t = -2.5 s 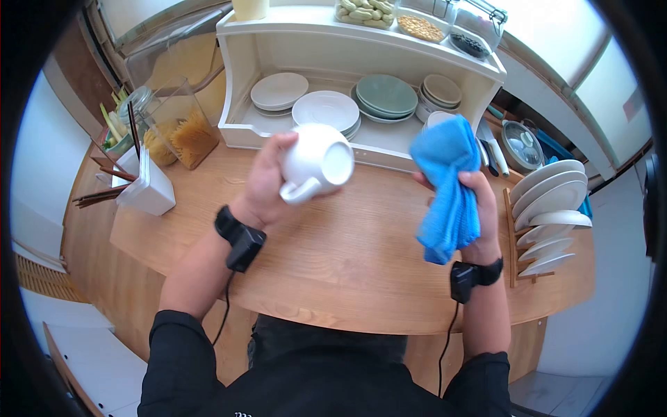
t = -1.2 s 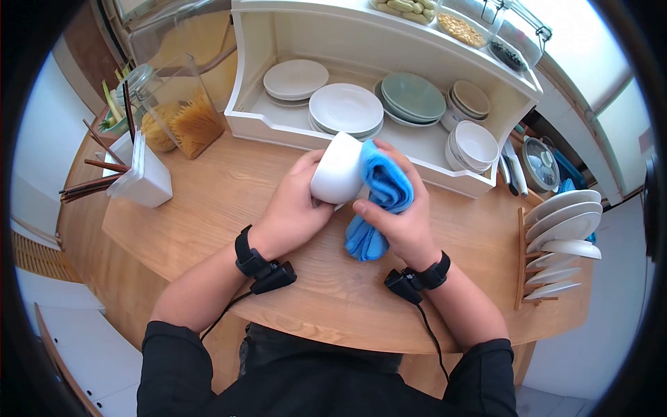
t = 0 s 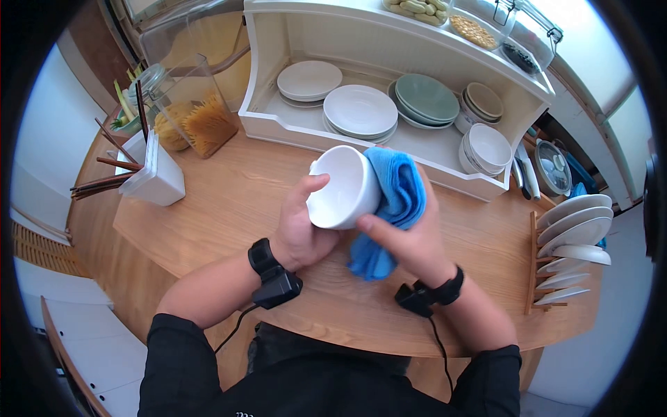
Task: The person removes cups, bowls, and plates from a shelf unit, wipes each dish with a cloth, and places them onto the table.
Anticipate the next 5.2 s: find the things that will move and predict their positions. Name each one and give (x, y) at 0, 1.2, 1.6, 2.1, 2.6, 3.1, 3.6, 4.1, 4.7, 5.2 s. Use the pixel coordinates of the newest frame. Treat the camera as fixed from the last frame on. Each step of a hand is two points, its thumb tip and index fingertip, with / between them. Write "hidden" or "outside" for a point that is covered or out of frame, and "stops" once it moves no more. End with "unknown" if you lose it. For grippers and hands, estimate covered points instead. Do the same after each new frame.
white ceramic cup with handle: (343, 188) (336, 190) (332, 207) (331, 236) (332, 233) (337, 232) (354, 168) (393, 172) (407, 135) (417, 61)
blue microfiber cloth: (390, 206) (408, 198) (374, 238) (381, 230) (378, 233) (384, 233) (398, 199) (408, 215) (456, 154) (448, 123)
left hand: (321, 172)/(354, 159) (292, 146)/(342, 141) (327, 205)/(361, 162) (348, 237)/(367, 209) (365, 224)/(379, 173) (371, 222)/(380, 167) (338, 174)/(353, 151) (391, 261)/(376, 162) (407, 131)/(413, 100) (409, 75)/(411, 39)
right hand: (363, 221)/(393, 145) (403, 200)/(395, 165) (368, 248)/(354, 235) (367, 263)/(347, 222) (365, 264)/(349, 229) (376, 263)/(360, 232) (374, 208)/(389, 143) (400, 187)/(397, 161) (456, 167)/(469, 89) (448, 112)/(487, 37)

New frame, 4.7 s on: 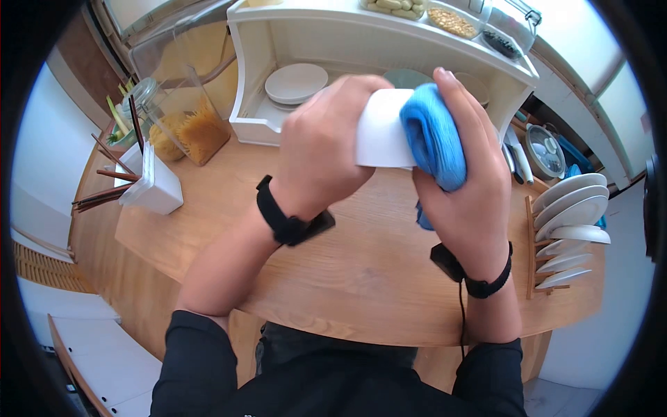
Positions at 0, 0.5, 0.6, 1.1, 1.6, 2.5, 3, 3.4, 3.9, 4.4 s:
white ceramic cup with handle: (385, 127) (384, 56) (384, 57) (399, 92) (390, 94) (387, 89) (385, 86) (395, 164) (396, 111) (419, 98)
blue microfiber cloth: (434, 141) (413, 109) (406, 111) (441, 97) (436, 114) (420, 95) (465, 124) (449, 141) (476, 119) (502, 129)
left hand: (386, 123)/(388, 93) (378, 69)/(376, 36) (381, 73)/(377, 40) (376, 76)/(385, 44) (380, 72)/(381, 40) (385, 68)/(389, 35) (389, 86)/(390, 59) (403, 101)/(417, 108) (369, 89)/(382, 88) (414, 84)/(404, 46)
right hand: (436, 154)/(438, 77) (417, 100)/(439, 23) (413, 108)/(426, 33) (407, 110)/(436, 25) (440, 140)/(452, 22) (425, 122)/(427, 49) (432, 152)/(493, 105) (467, 193)/(438, 79) (455, 159)/(501, 46) (450, 169)/(506, 60)

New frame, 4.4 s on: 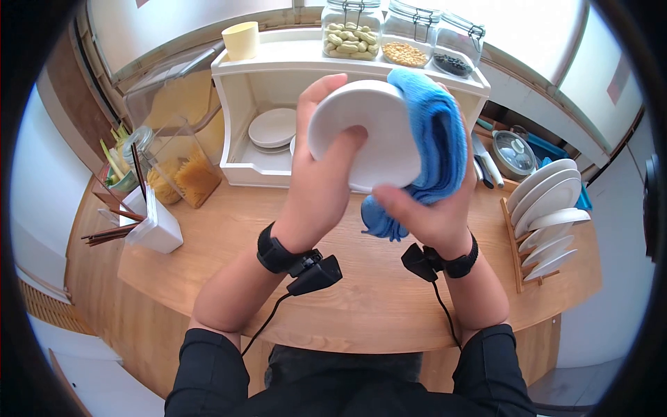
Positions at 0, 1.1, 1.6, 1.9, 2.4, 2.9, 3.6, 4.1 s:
white ceramic cup with handle: (365, 136) (313, 123) (276, 106) (346, 179) (295, 144) (330, 179) (320, 151) (271, 112)
blue microfiber cloth: (429, 146) (414, 169) (337, 186) (405, 247) (382, 200) (438, 155) (421, 181) (376, 200)
left hand: (360, 126)/(354, 94) (221, 91)/(313, 71) (201, 81)/(285, 56) (252, 104)/(326, 105) (193, 121)/(280, 97) (353, 242)/(275, 217) (287, 172)/(290, 160) (219, 107)/(239, 109)
right hand: (395, 185)/(426, 91) (385, 192)/(400, 117) (330, 217)/(327, 165) (365, 259)/(373, 233) (362, 213)/(363, 198) (420, 185)/(411, 120) (376, 218)/(383, 173) (361, 235)/(354, 132)

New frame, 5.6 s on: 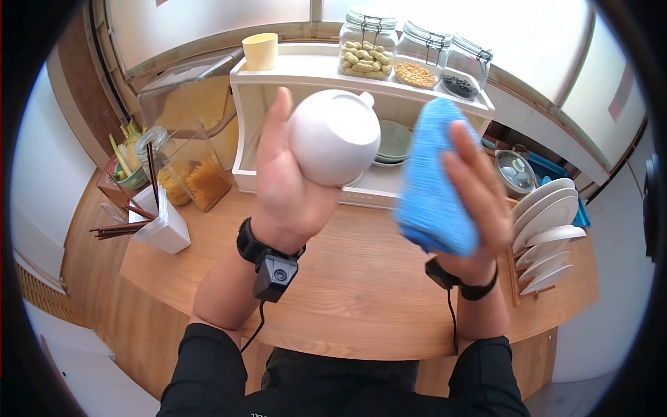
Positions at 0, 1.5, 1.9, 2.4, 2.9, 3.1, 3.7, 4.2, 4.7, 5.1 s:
white ceramic cup with handle: (333, 137) (361, 184) (397, 195) (413, 204) (346, 167) (367, 168) (387, 198) (352, 188) (340, 202) (331, 214)
blue microfiber cloth: (438, 179) (409, 196) (447, 187) (439, 137) (456, 174) (390, 205) (381, 242) (353, 226) (344, 237) (351, 229)
left hand: (277, 94)/(333, 92) (296, 308)/(338, 207) (412, 303)/(406, 210) (343, 130)/(367, 161) (306, 114)/(296, 150) (337, 129)/(325, 163) (351, 198)/(323, 199) (330, 130)/(315, 178) (330, 123)/(322, 161) (358, 143)/(335, 178)
right hand: (415, 197)/(433, 151) (366, 239)/(389, 179) (370, 261)/(453, 134) (451, 269)/(397, 157) (449, 190)/(443, 135) (383, 232)/(395, 176) (397, 266)/(388, 233) (370, 215)/(344, 206) (369, 233)/(356, 223) (369, 217)/(369, 220)

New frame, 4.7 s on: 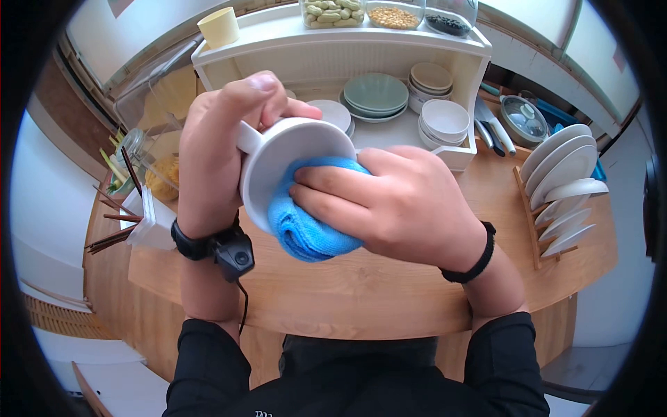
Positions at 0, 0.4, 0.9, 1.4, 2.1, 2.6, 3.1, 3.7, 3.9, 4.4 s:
white ceramic cup with handle: (292, 169) (292, 185) (299, 175) (292, 117) (273, 140) (252, 128) (238, 151) (250, 145) (253, 155) (289, 163)
blue microfiber cloth: (315, 211) (328, 199) (318, 192) (343, 195) (429, 123) (321, 167) (309, 193) (362, 177) (333, 188) (344, 256)
left hand: (257, 74)/(264, 122) (310, 92)/(291, 141) (317, 99)/(296, 141) (200, 90)/(237, 124) (162, 115)/(217, 153) (158, 136)/(202, 166) (141, 128)/(179, 179) (136, 132)/(187, 173) (170, 87)/(202, 148) (189, 333)/(217, 241)
right hand: (347, 202)/(326, 191) (349, 181)/(348, 185) (349, 182)/(341, 177) (352, 210)/(331, 201) (456, 109)/(380, 88) (342, 173)/(319, 141) (339, 202)/(298, 176) (366, 235)/(323, 180) (348, 214)/(321, 167) (326, 288)/(284, 218)

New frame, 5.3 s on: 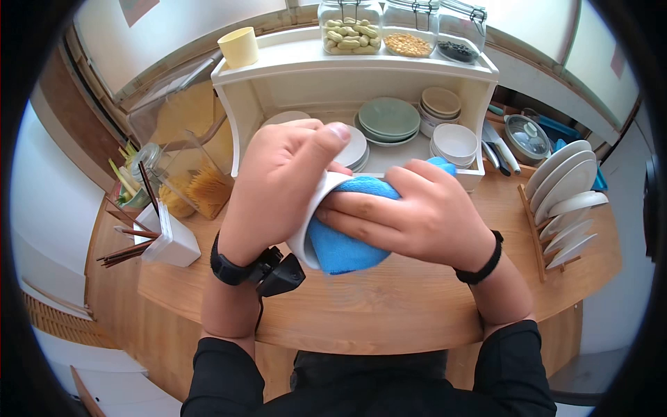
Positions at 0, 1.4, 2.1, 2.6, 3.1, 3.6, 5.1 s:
white ceramic cup with handle: (316, 214) (334, 176) (325, 211) (324, 167) (322, 173) (384, 176) (327, 185)
blue microfiber cloth: (353, 227) (356, 217) (365, 226) (373, 215) (419, 150) (454, 150) (397, 245)
left hand: (333, 125)/(321, 168) (316, 113)/(310, 158) (341, 117)/(330, 163) (257, 201)/(276, 194) (194, 119)/(236, 163) (310, 94)/(355, 115) (296, 119)/(359, 122)
right hand: (372, 211)/(341, 206) (368, 218)/(341, 194) (381, 224)/(362, 215) (365, 246)/(345, 228) (416, 170)/(401, 148) (412, 198)/(452, 116) (411, 230)/(390, 219)

